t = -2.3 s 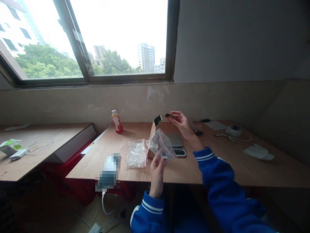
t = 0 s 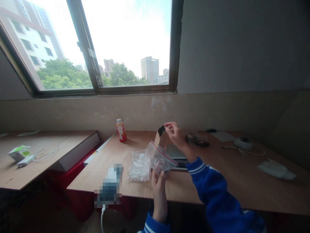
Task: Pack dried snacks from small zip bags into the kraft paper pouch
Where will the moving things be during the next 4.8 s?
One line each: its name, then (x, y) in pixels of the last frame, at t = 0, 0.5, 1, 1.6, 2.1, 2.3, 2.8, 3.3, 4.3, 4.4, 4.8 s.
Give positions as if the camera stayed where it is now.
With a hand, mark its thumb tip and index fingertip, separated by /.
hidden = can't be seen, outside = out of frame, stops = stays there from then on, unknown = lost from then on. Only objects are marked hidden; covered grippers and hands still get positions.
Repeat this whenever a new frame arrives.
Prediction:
clear zip bag with red seal: (161, 158) (165, 155) (164, 156) (148, 158) (164, 165) (167, 167) (177, 169) (168, 175) (141, 163) stops
zip bag of mixed dried snacks: (201, 143) (201, 143) (201, 143) (201, 143) (201, 143) (201, 143) (201, 143) (201, 143) (199, 140) (199, 141) (193, 175)
dark dried snack piece: hidden hidden (164, 165) (161, 130) hidden hidden hidden hidden hidden hidden hidden
left hand: (163, 171)/(158, 162) (163, 169)/(161, 161) (161, 169)/(158, 164) (146, 171)/(141, 167) (160, 174)/(157, 171) (162, 175)/(159, 171) (168, 179)/(167, 172) (159, 174)/(160, 173) (138, 166)/(138, 161) (145, 167)/(147, 164) (177, 166)/(175, 160)

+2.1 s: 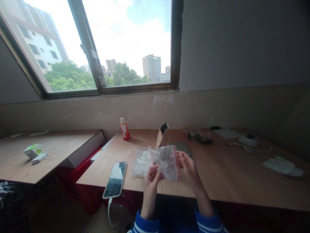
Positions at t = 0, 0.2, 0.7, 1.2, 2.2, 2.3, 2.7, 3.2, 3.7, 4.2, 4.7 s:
clear zip bag with red seal: (166, 162) (169, 163) (178, 165) (170, 171) (144, 160) stops
zip bag of mixed dried snacks: (204, 140) (204, 140) (204, 140) (204, 140) (202, 137) (201, 138) (194, 170) (194, 170) (169, 162) (166, 165) (165, 164)
left hand: (162, 170)/(159, 167) (164, 170)/(161, 167) (169, 174)/(169, 168) (160, 169)/(162, 169) (141, 162)/(141, 158) (147, 163)/(150, 160) (178, 162)/(177, 157) (188, 177)/(186, 182) (179, 169)/(178, 173) (174, 168)/(176, 172) (173, 168)/(174, 176)
right hand: (181, 154)/(173, 153) (181, 157)/(176, 154) (188, 155)/(185, 157) (178, 157)/(175, 158) (198, 142)/(198, 143) (202, 138)/(201, 138) (208, 148)/(205, 149) unknown

